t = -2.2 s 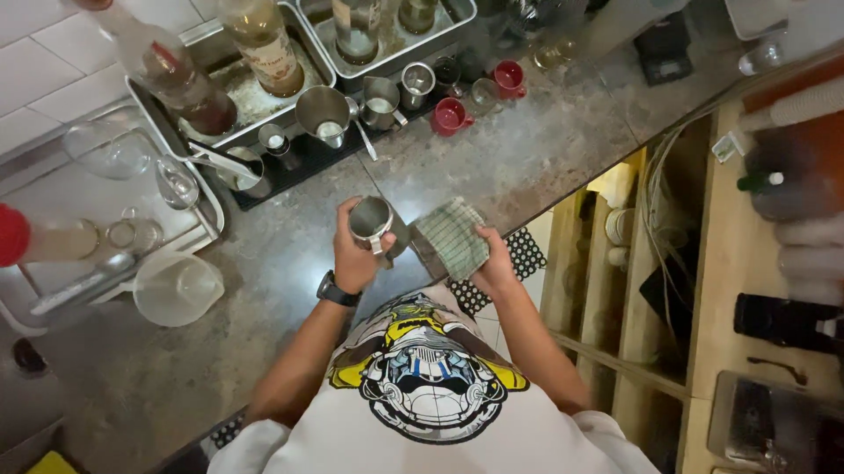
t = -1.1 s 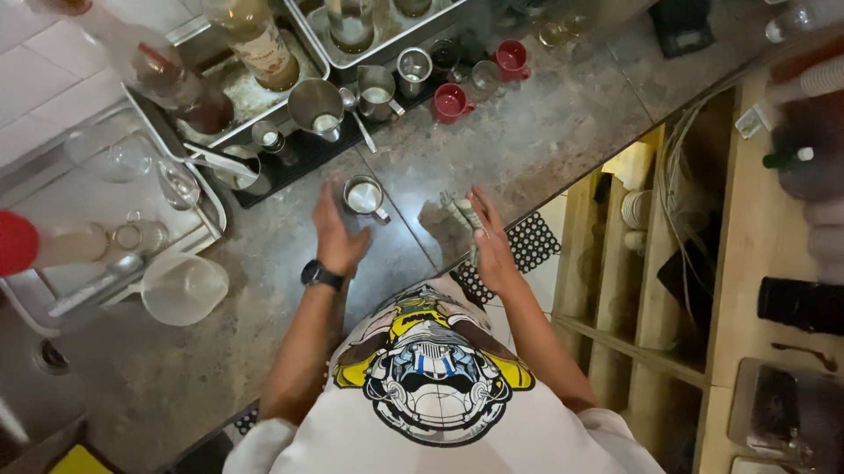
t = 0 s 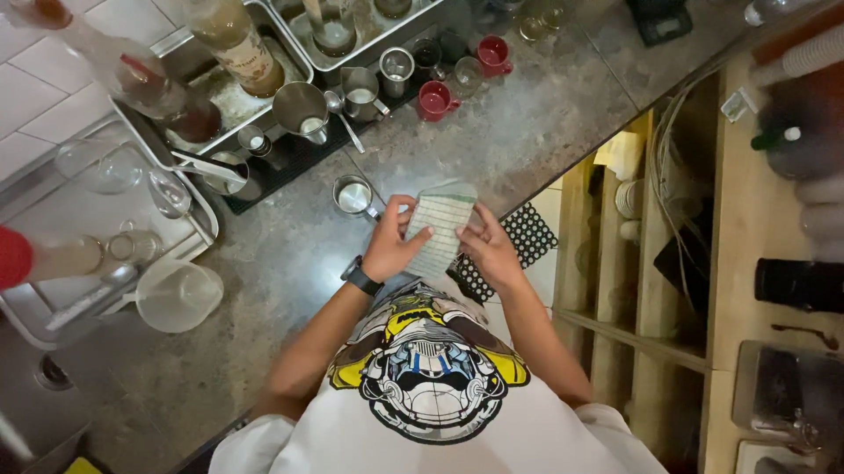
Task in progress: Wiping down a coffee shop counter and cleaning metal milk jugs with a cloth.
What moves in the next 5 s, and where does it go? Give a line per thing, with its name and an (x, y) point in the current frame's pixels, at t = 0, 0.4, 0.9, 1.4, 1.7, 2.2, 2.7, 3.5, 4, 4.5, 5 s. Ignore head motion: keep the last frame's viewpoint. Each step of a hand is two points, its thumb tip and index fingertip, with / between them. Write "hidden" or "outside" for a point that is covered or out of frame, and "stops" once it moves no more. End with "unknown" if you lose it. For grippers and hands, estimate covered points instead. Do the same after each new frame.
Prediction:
green and white checked cloth: (439, 226) (434, 251) (445, 228) (450, 231) (443, 241) (438, 233) (434, 228) (440, 232) (446, 214) (436, 247) (446, 259)
left hand: (431, 229)/(416, 205) (426, 229)/(414, 209) (438, 240)/(438, 206) (439, 237)/(435, 226) (434, 227)/(431, 219) (431, 232)/(421, 210) (429, 231)/(416, 203) (433, 240)/(437, 218) (445, 247)/(456, 231) (432, 236)/(415, 207) (430, 243)/(436, 234)
right hand: (457, 230)/(472, 199) (454, 233)/(479, 185) (456, 247)/(466, 212) (464, 236)/(461, 219) (456, 233)/(460, 210) (451, 242)/(459, 215) (447, 233)/(458, 234) (454, 233)/(468, 212) (490, 213)/(450, 213) (442, 241)/(439, 230) (455, 262)/(455, 239)

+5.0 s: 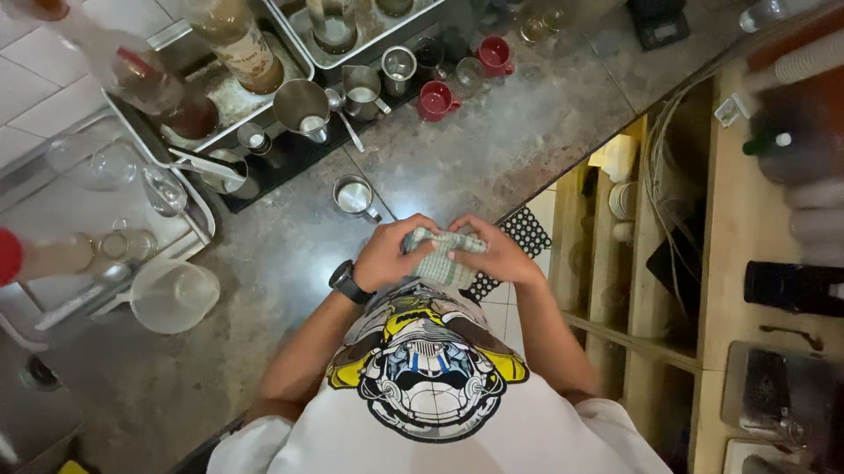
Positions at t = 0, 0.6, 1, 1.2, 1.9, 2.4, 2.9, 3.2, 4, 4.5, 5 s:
small steel milk jug: (352, 195) (352, 195) (352, 195) (352, 195) (354, 202) (384, 210) (403, 222) (420, 220) (481, 201) (484, 196) (499, 207)
green and white checked cloth: (444, 255) (455, 216) (441, 221) (461, 211) (461, 211) (420, 218) (445, 217) (466, 223) (529, 203) (535, 197) (540, 212)
left hand: (428, 239)/(434, 230) (438, 236)/(436, 218) (443, 245)/(420, 226) (396, 231)/(370, 207) (384, 208)/(331, 189) (395, 219)/(369, 191) (417, 234)/(392, 200) (439, 234)/(408, 202) (499, 219)/(469, 177) (504, 217)/(462, 171) (518, 228)/(490, 184)
right hand: (453, 258)/(453, 235) (517, 207)/(456, 197) (455, 226)/(445, 212) (471, 217)/(468, 207) (455, 205)/(473, 200) (435, 222)/(416, 197) (436, 224)/(433, 195) (458, 228)/(454, 207) (514, 204)/(514, 181) (522, 202)/(522, 180) (529, 216)/(522, 194)

